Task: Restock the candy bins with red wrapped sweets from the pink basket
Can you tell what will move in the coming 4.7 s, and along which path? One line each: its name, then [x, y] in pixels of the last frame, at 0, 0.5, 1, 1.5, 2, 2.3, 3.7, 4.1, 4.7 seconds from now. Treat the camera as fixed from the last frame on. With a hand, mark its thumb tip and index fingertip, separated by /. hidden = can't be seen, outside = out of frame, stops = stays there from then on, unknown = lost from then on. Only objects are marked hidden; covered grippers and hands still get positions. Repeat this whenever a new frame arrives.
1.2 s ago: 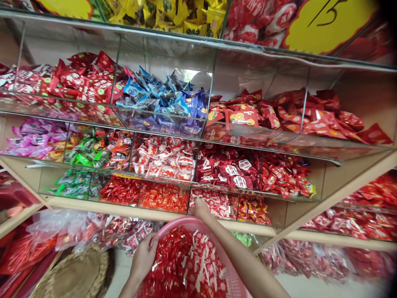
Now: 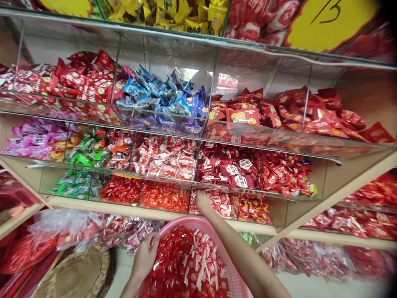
handful of red and white wrapped sweets: hidden hidden hidden hidden hidden [214, 235] [219, 251] [220, 243] [228, 205]
right hand: [197, 199]/[198, 196] [203, 195]/[204, 193] [218, 213]/[215, 208] [216, 213]/[212, 209] [206, 210]/[207, 207] [212, 239]/[213, 239] [227, 256]/[215, 245] [229, 249]/[217, 236] [224, 212]/[224, 208]

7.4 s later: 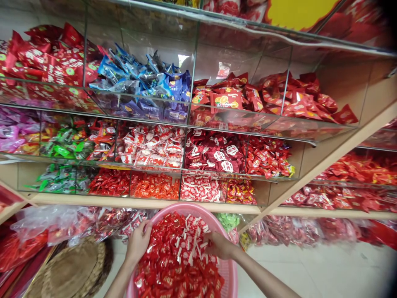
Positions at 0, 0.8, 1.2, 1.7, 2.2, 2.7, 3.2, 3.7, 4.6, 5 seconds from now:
red and white wrapped sweet: hidden [201, 221] [199, 222] [188, 223] [190, 225] [190, 225] [191, 226] [191, 226] hidden hidden
left hand: [152, 224]/[153, 223] [152, 224]/[152, 222] [159, 215]/[162, 211] [185, 219]/[188, 217] [186, 219]/[190, 218] [187, 219]/[191, 216] [190, 226]/[190, 215] [189, 224]/[184, 212] [205, 251]/[206, 251] [207, 249]/[208, 249]

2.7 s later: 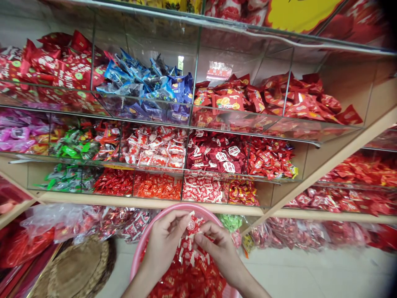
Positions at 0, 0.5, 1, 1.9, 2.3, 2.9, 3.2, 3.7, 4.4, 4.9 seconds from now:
left hand: [189, 218]/[193, 216] [192, 225]/[192, 215] [190, 223]/[186, 212] [206, 252]/[208, 252] [209, 250]/[210, 249] [179, 234]/[181, 236] [162, 229]/[163, 227] [151, 221]/[151, 219] [153, 220]/[155, 218] [153, 222]/[154, 220]
right hand: [198, 237]/[197, 242] [197, 239]/[198, 243] [197, 239]/[197, 243] [218, 239]/[217, 236] [219, 242]/[217, 240] [213, 249]/[209, 252] [217, 252]/[210, 251] [216, 252]/[210, 248] [213, 258]/[209, 249] [221, 266]/[213, 272]

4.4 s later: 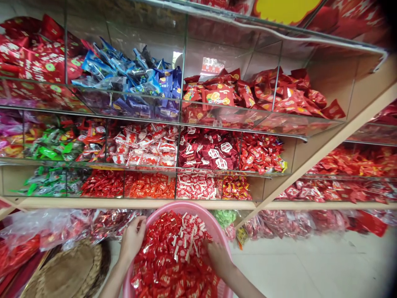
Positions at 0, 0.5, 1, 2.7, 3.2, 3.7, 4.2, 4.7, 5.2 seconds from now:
handful of red and white wrapped sweets: hidden [207, 255] [204, 242] hidden [199, 183] [196, 182] hidden hidden hidden
right hand: [208, 254]/[204, 246] [216, 261]/[208, 268] [208, 245]/[205, 248] unknown

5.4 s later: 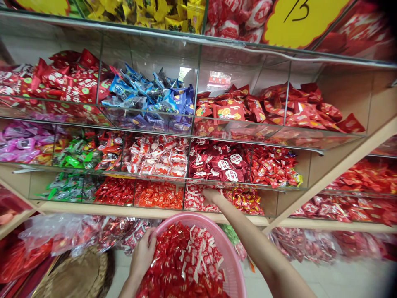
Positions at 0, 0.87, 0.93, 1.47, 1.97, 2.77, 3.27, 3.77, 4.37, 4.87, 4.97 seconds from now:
right hand: [207, 206]/[204, 200] [209, 203]/[207, 200] [209, 203]/[207, 200] [211, 214]/[214, 212] [213, 263]/[208, 258] [222, 273]/[219, 270] [219, 265]/[223, 261] [217, 262]/[222, 257] [216, 202]/[215, 203] [203, 201]/[199, 201] [203, 201]/[199, 200]

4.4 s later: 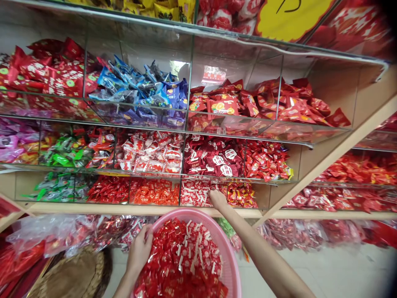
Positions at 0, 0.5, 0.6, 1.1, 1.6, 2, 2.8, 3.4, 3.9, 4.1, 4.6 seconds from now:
right hand: [212, 197]/[210, 198] [199, 197]/[195, 197] [199, 197]/[195, 196] [203, 196]/[202, 193] [212, 201]/[211, 198] [209, 202]/[210, 198] [203, 202]/[206, 202] [197, 205]/[200, 202] [192, 204]/[194, 201] [193, 204]/[194, 201] [195, 204]/[197, 202]

